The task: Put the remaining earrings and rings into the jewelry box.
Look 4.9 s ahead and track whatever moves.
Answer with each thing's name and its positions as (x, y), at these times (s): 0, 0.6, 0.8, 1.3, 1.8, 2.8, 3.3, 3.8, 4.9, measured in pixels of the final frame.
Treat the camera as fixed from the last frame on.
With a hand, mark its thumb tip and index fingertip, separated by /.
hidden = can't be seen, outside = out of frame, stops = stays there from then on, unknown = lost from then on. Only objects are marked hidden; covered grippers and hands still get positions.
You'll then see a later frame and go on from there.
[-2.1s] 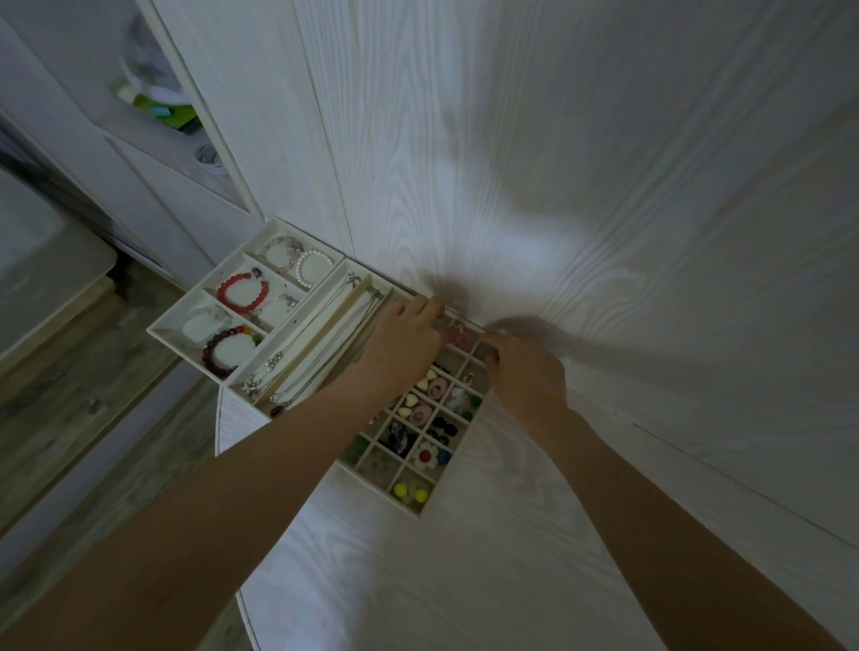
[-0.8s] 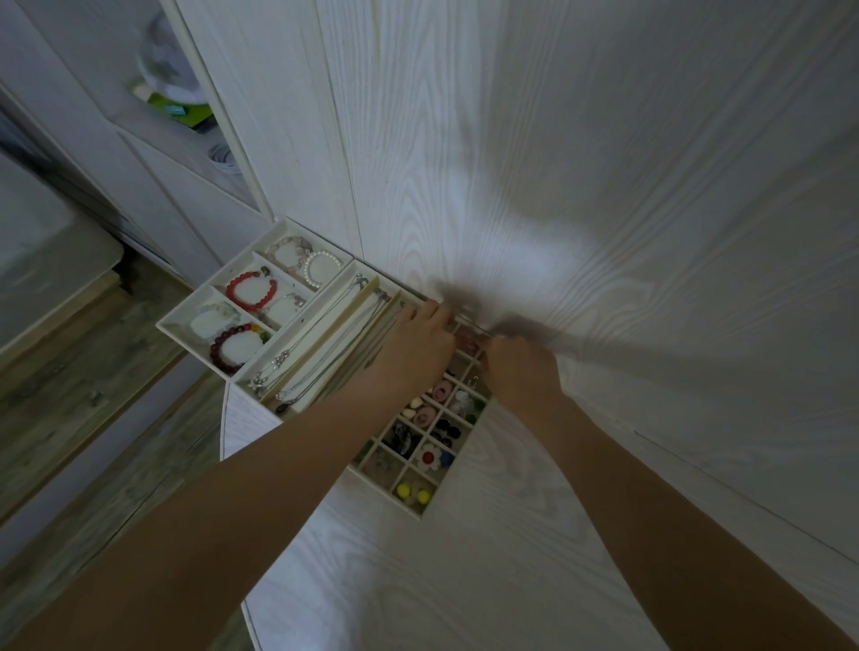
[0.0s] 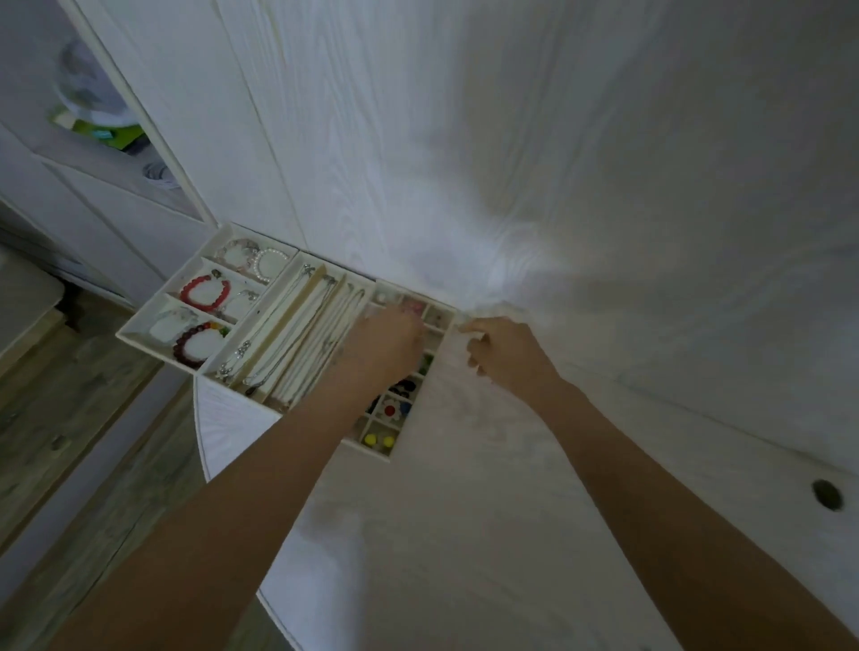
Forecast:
white flower earring with red center: hidden outside outside outside outside (683, 582) (414, 475) hidden hidden
blue bead earring: hidden outside outside outside outside (634, 595) (417, 458) hidden hidden
silver ring: hidden outside outside outside outside hidden hidden (423, 297) hidden
left hand: (413, 334)/(419, 334) (659, 580)/(658, 548) outside/(678, 628) outside outside (645, 586)/(669, 588) (423, 429)/(432, 436) (327, 323)/(341, 318) (331, 320)/(339, 313)
right hand: (473, 338)/(458, 327) (736, 615)/(701, 568) outside outside outside (665, 610)/(677, 635) (410, 437)/(400, 442) (407, 302)/(401, 311) (395, 301)/(395, 306)

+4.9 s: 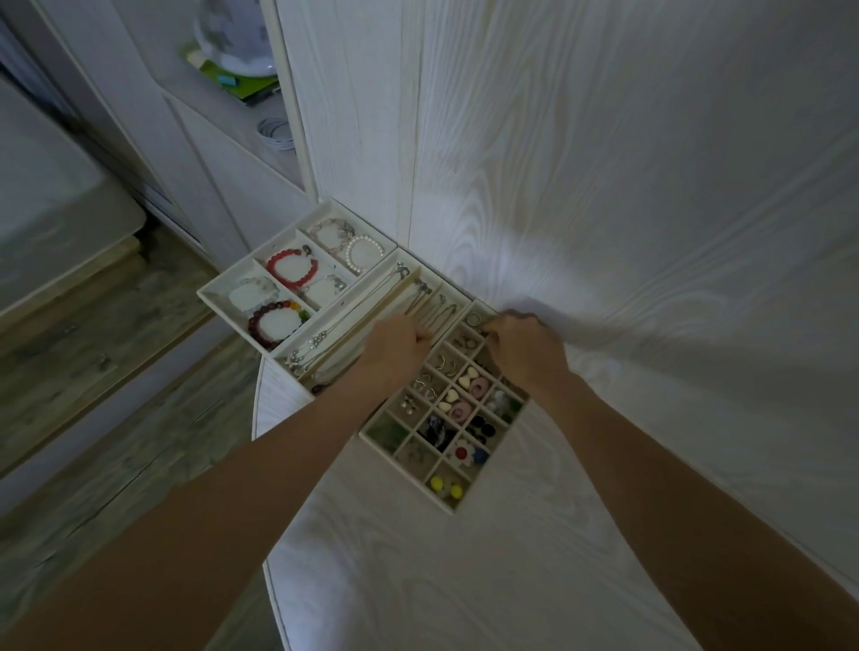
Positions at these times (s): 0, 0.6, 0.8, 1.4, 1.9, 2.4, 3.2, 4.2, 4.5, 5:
white flower earring with red center: hidden (414, 369) (427, 373) (477, 391) (491, 437) (489, 461) (465, 454) (471, 457) (464, 458) (464, 459)
blue bead earring: hidden (412, 356) (420, 366) (447, 401) (470, 411) (464, 441) hidden hidden (454, 454) (455, 453)
left hand: (423, 336)/(430, 328) (410, 323)/(445, 334) (408, 331)/(451, 343) (449, 382)/(463, 386) (467, 408)/(475, 403) (459, 436)/(457, 434) (452, 446)/(437, 436) (462, 448)/(456, 451) (453, 436)/(448, 447) (455, 439)/(452, 444)
right hand: (491, 328)/(486, 332) (481, 322)/(463, 311) (416, 391)/(401, 366) (485, 372)/(471, 377) (487, 435)/(479, 415) (494, 451)/(490, 450) (470, 435)/(473, 440) (475, 439)/(470, 433) (475, 441)/(475, 436) (476, 443)/(474, 441)

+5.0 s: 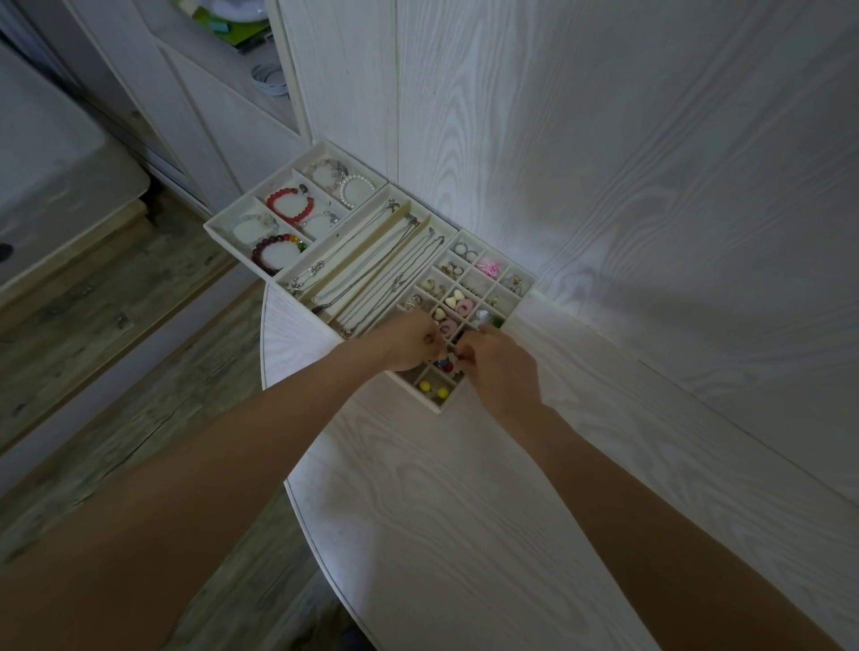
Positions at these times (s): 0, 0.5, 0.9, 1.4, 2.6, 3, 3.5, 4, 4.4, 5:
left hand: (441, 349)/(439, 356) (449, 342)/(439, 354) (446, 341)/(434, 346) (441, 335)/(439, 339) (442, 344)/(445, 338) (454, 346)/(451, 340) (443, 337)/(446, 342) (428, 341)/(432, 341) (429, 340)/(438, 335) (454, 357)/(447, 339)
right hand: (459, 350)/(459, 351) (465, 348)/(463, 347) (462, 349)/(460, 355) (465, 345)/(460, 349) (479, 343)/(473, 346) (470, 348)/(466, 348) (473, 350)/(468, 347) (458, 351)/(461, 354) (474, 345)/(471, 347) (479, 353)/(480, 352)

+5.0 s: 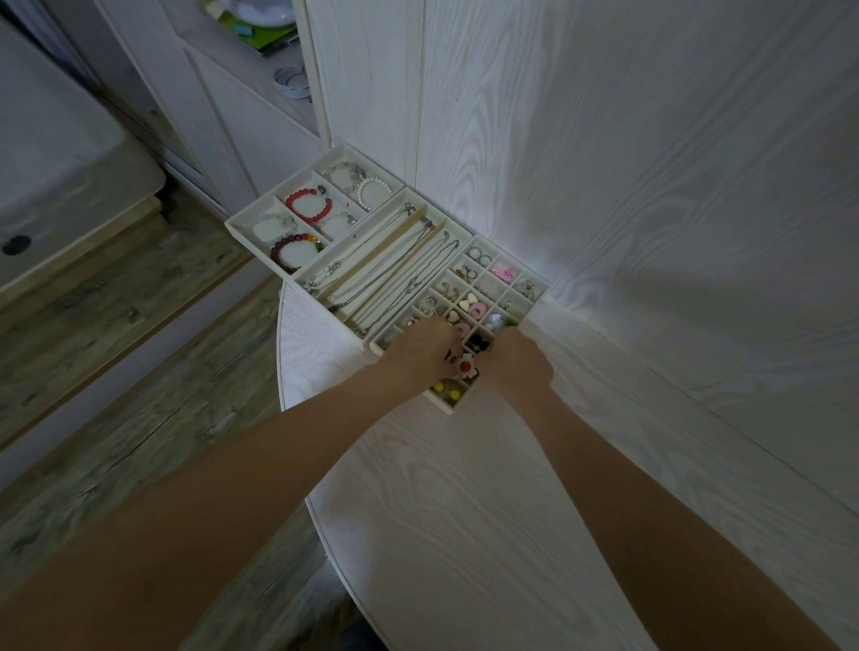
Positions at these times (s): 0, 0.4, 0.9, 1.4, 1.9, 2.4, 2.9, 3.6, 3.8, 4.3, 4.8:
left hand: (467, 358)/(460, 341) (478, 366)/(460, 349) (453, 345)/(461, 341) (464, 335)/(467, 331) (447, 338)/(455, 333) (446, 354)/(465, 344) (452, 352)/(463, 347) (444, 359)/(469, 351) (442, 358)/(469, 353) (445, 358)/(478, 347) (442, 355)/(474, 343)
right hand: (492, 356)/(493, 355) (490, 351)/(487, 341) (481, 354)/(470, 352) (481, 344)/(473, 349) (481, 348)/(476, 353) (492, 347)/(482, 346) (488, 352)/(478, 350) (466, 346)/(460, 343) (466, 343)/(460, 338) (465, 341)/(460, 334) (493, 381)/(483, 368)

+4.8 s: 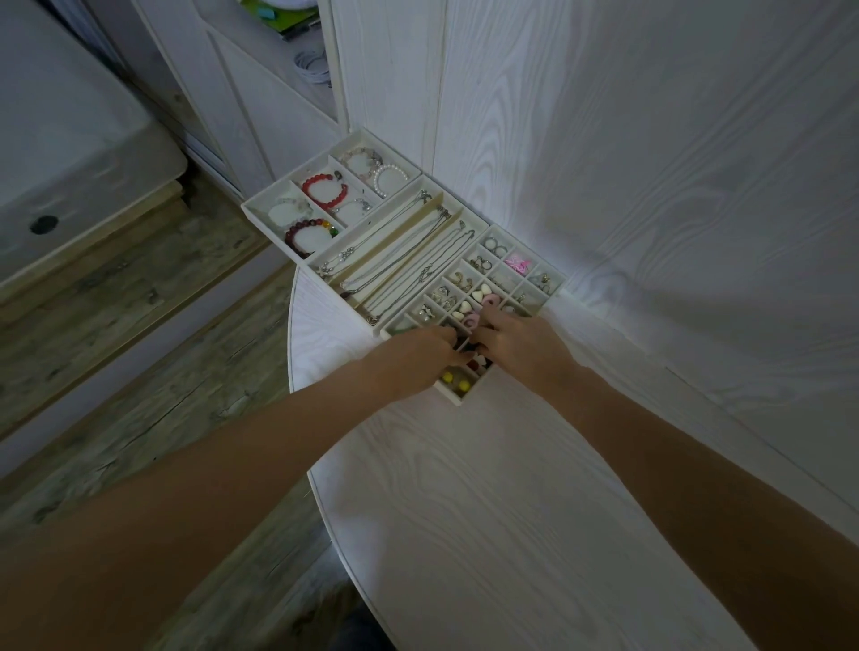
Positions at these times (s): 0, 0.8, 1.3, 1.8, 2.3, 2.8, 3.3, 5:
left hand: (452, 345)/(486, 335) (452, 347)/(486, 338) (453, 348)/(485, 339) (452, 349)/(484, 342) (455, 349)/(482, 344) (464, 346)/(485, 336) (471, 344)/(493, 332) (471, 338)/(466, 338)
right hand: (504, 375)/(494, 361) (498, 361)/(486, 349) (499, 357)/(487, 347) (499, 356)/(486, 343) (500, 357)/(490, 340) (504, 356)/(489, 342) (498, 356)/(486, 343) (475, 354)/(491, 344)

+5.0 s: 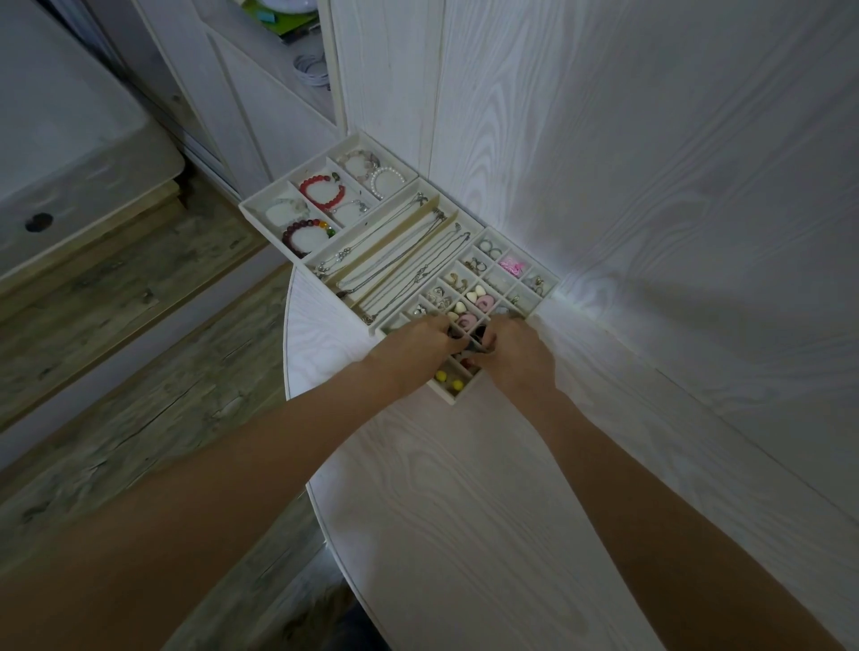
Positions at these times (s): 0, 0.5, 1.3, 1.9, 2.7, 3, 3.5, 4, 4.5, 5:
small gold earrings: hidden hidden hidden hidden (453, 337) (459, 340) (483, 330) hidden hidden hidden
right hand: (469, 354)/(485, 344) (472, 351)/(483, 339) (469, 357)/(476, 350) (445, 339)/(433, 316) (442, 341)/(449, 322) (453, 349)/(457, 341) (489, 333)/(484, 325) (503, 305)/(499, 306) (504, 262)/(503, 267) (496, 267)/(496, 269)

